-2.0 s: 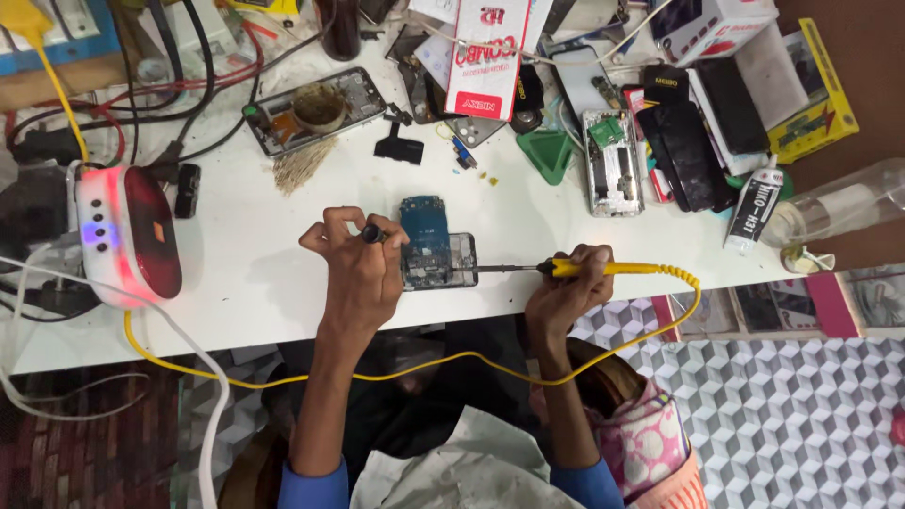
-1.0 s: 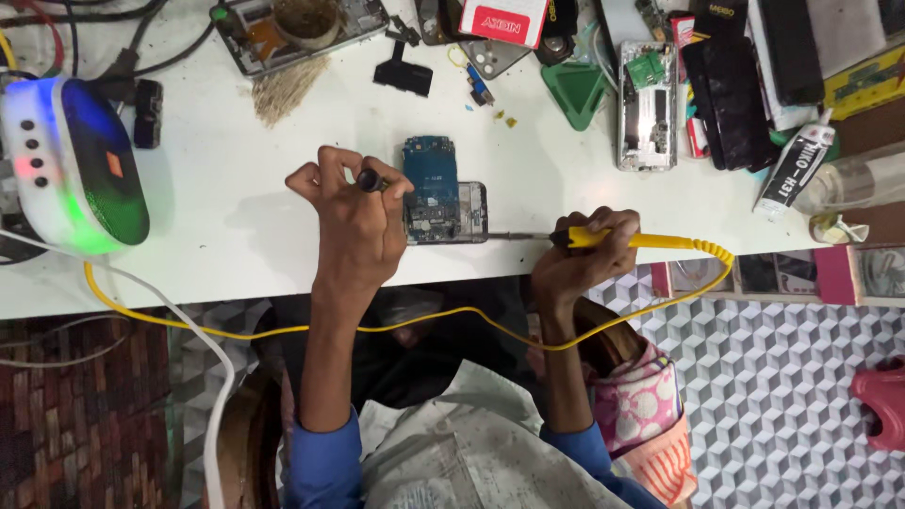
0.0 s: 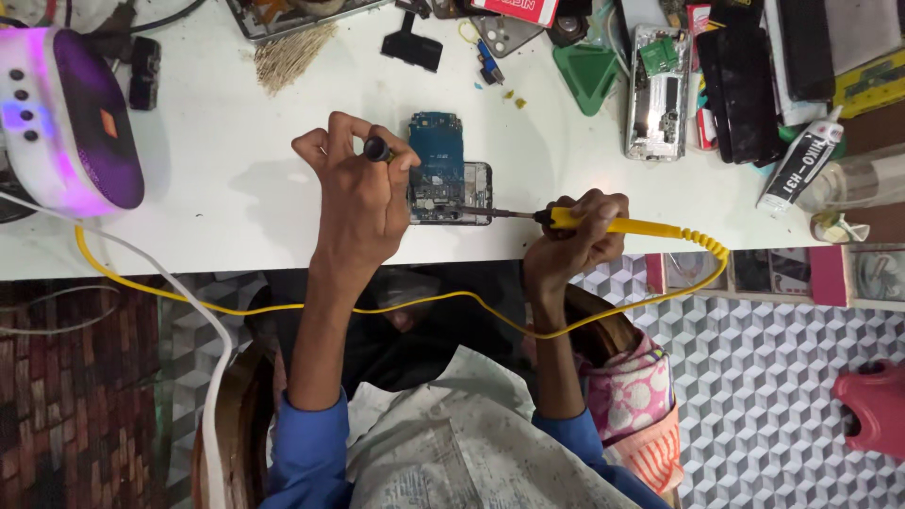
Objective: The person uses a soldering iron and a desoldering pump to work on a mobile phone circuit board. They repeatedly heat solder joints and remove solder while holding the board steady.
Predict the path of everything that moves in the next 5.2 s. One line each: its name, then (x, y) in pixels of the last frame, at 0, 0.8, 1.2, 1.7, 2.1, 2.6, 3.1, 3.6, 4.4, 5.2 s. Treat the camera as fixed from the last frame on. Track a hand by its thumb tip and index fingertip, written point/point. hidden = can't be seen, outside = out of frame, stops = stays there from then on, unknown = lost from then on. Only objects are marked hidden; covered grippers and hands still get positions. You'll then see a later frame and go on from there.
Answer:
yellow soldering iron: (566, 218) (562, 228) (560, 230) (560, 220) (556, 216) (555, 226) (559, 229) (551, 231) (576, 223) (549, 237)
black and yellow pen-shaped tool: (380, 151) (381, 153) (379, 156) (376, 154) (398, 172) (386, 174) (384, 164) (378, 159) (379, 151) (382, 160)
left hand: (412, 153)/(410, 160) (414, 159)/(419, 167) (408, 155)/(414, 167) (406, 153)/(411, 165) (421, 175)/(415, 178) (413, 168)/(414, 175) (412, 163)/(415, 175) (409, 159)/(409, 172) (411, 155)/(410, 165) (415, 161)/(415, 165)
right hand: (614, 206)/(588, 217) (598, 218)/(580, 222) (576, 229)/(574, 217) (578, 207)/(569, 210) (581, 202)/(568, 212) (583, 206)/(569, 216) (582, 214)/(569, 219) (576, 214)/(566, 220) (618, 213)/(586, 219) (567, 235)/(564, 226)

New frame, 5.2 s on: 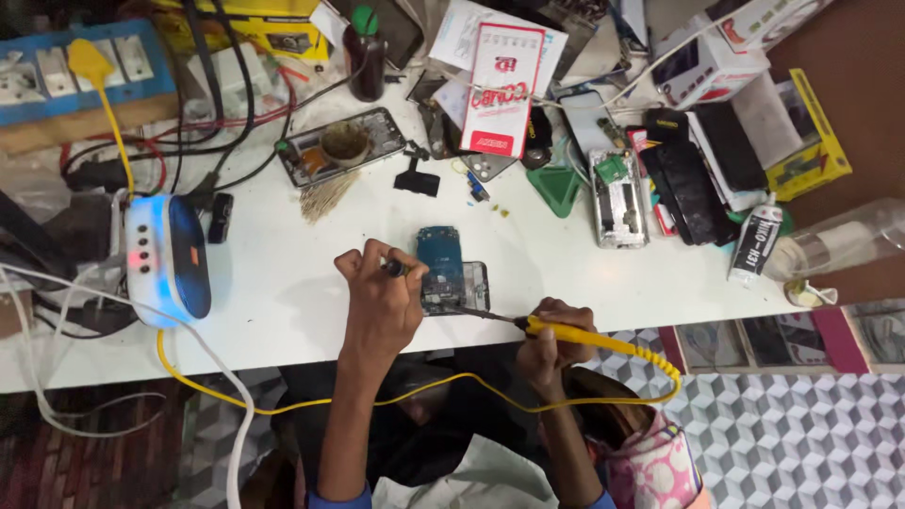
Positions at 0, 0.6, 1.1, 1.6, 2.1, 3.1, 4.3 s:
yellow soldering iron: (540, 328) (540, 323) (566, 224) (456, 133) (416, 143) (497, 155) (580, 303)
right hand: (555, 325)/(552, 318) (556, 308)/(551, 313) (581, 230)/(587, 223) (467, 137)/(459, 124) (425, 154)/(415, 138) (522, 163)/(508, 151) (613, 307)/(589, 301)

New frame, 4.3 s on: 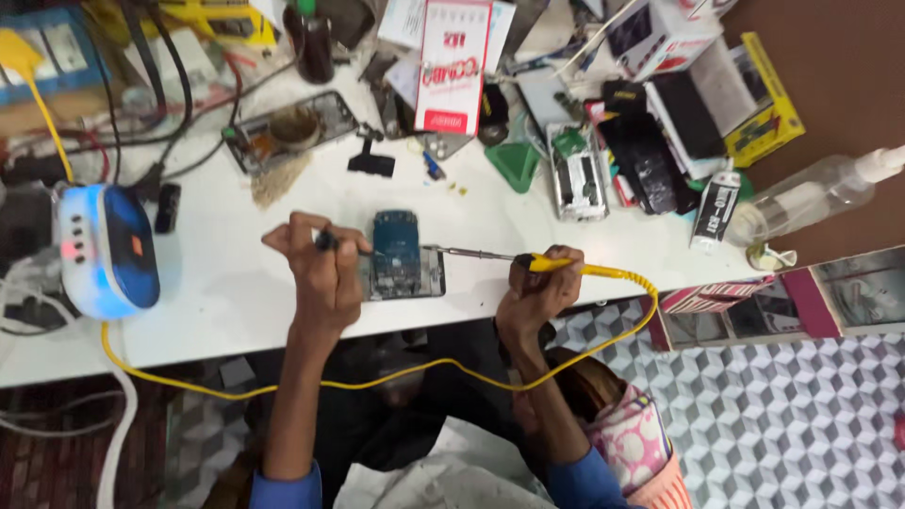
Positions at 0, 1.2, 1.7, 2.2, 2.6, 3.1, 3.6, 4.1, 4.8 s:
yellow soldering iron: (543, 263) (513, 288) (511, 288) (506, 292) (505, 294) (511, 290) (513, 298) stops
black and yellow pen-shaped tool: (330, 240) (357, 244) (356, 244) (354, 247) (354, 245) (354, 243) (347, 252) (340, 248) (345, 225)
left hand: (356, 242)/(363, 256) (376, 242)/(369, 251) (375, 245)/(370, 255) (375, 245)/(371, 254) (376, 244)/(371, 249) (376, 244)/(368, 256) (368, 244)/(363, 246) (368, 248)/(354, 226) (380, 237)/(346, 191)
right hand: (576, 264)/(553, 261) (542, 281)/(530, 283) (541, 282)/(528, 287) (537, 285)/(524, 289) (536, 285)/(523, 290) (548, 285)/(530, 289) (549, 291)/(539, 299) stops

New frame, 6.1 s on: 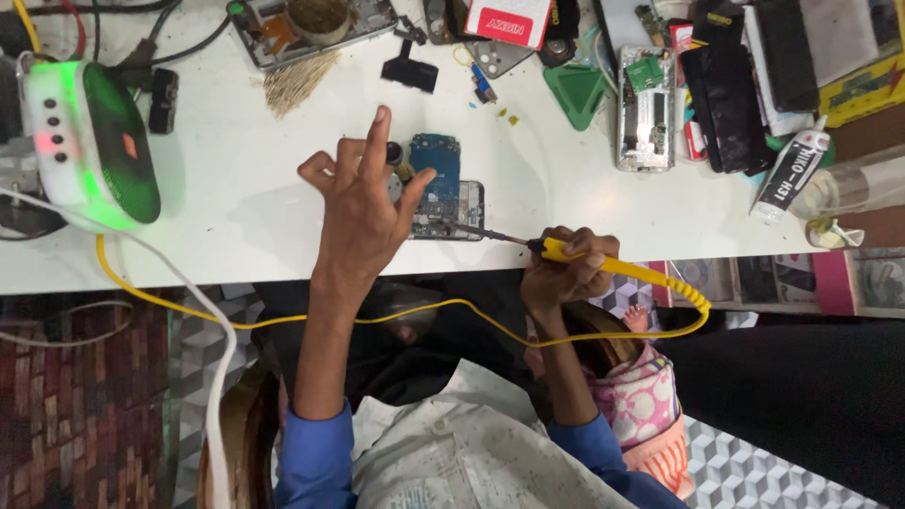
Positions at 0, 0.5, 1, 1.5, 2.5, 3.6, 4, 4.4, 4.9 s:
yellow soldering iron: (559, 250) (553, 253) (602, 241) (596, 253) (590, 245) (547, 267) (559, 253) (563, 253) (555, 251)
black and yellow pen-shaped tool: (400, 164) (402, 167) (407, 167) (402, 162) (401, 160) (412, 168) (410, 156) (414, 169) (413, 183)
left hand: (436, 180)/(382, 112) (435, 180)/(389, 114) (434, 181)/(400, 124) (435, 173)/(386, 111) (438, 173)/(387, 110) (447, 179)/(411, 117) (447, 179)/(404, 109) (442, 176)/(411, 121) (437, 179)/(417, 136)
right hand: (603, 256)/(580, 250) (593, 262)/(576, 255) (654, 247)/(623, 236) (616, 262)/(613, 248) (629, 240)/(616, 245) (562, 270)/(573, 274) (579, 257)/(582, 257) (585, 259)/(588, 248) (574, 256)/(577, 248)

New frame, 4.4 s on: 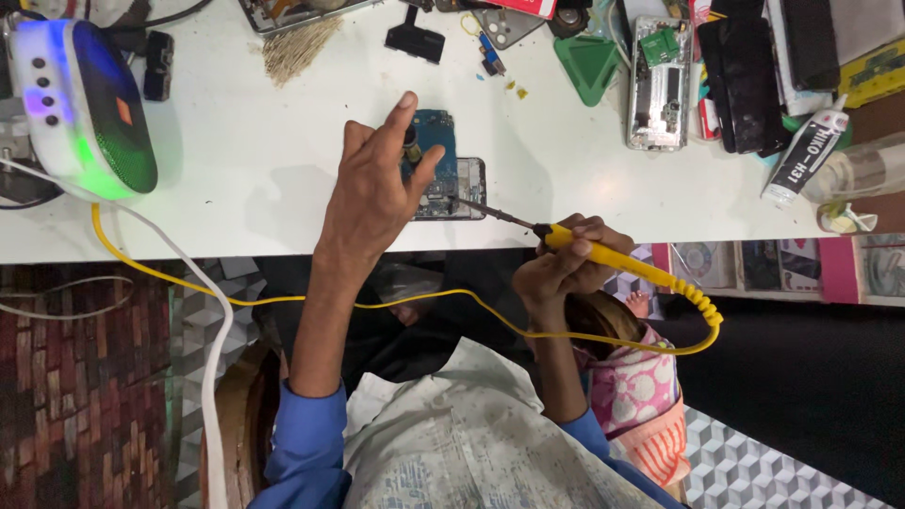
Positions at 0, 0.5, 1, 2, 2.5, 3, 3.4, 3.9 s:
yellow soldering iron: (564, 238) (556, 235) (555, 233) (592, 222) (592, 220) stops
black and yellow pen-shaped tool: (412, 147) (410, 162) (400, 164) (391, 155) (386, 153) stops
left hand: (441, 156)/(408, 96) (435, 159)/(415, 111) (431, 153)/(404, 106) (421, 157)/(380, 106) (421, 159)/(366, 105) (421, 159)/(367, 107) (421, 155)/(365, 106) (418, 158)/(361, 115)
right hand: (587, 244)/(589, 232) (575, 240)/(578, 233) (575, 230)/(575, 225) (638, 223)/(611, 217) (637, 212)/(608, 209) stops

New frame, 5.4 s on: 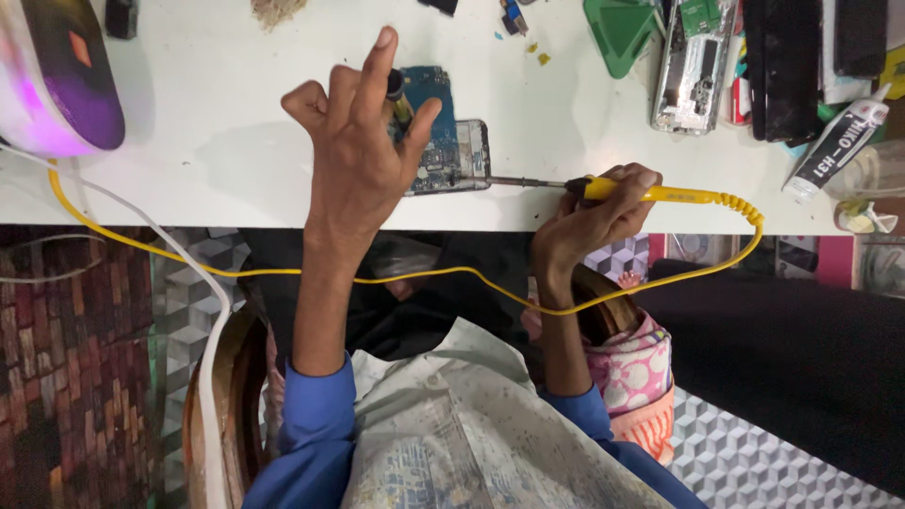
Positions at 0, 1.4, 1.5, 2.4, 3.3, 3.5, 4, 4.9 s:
yellow soldering iron: (602, 189) (580, 211) (579, 211) (563, 215) (528, 203) (512, 186) (506, 188) (506, 208)
black and yellow pen-shaped tool: (399, 100) (401, 96) (400, 98) (395, 97) (386, 98) (387, 91) (391, 99) (385, 88)
left hand: (436, 113)/(384, 50) (437, 109)/(388, 47) (437, 108)/(388, 44) (432, 110)/(376, 49) (432, 105)/(368, 42) (426, 105)/(365, 41) (428, 103)/(371, 42) (431, 100)/(378, 33)
right hand: (655, 179)/(621, 178) (627, 220)/(602, 202) (627, 221)/(602, 201) (606, 226)/(592, 206) (558, 196)/(554, 198) (531, 169)/(536, 170) (492, 181)/(513, 173) (483, 182)/(503, 180)

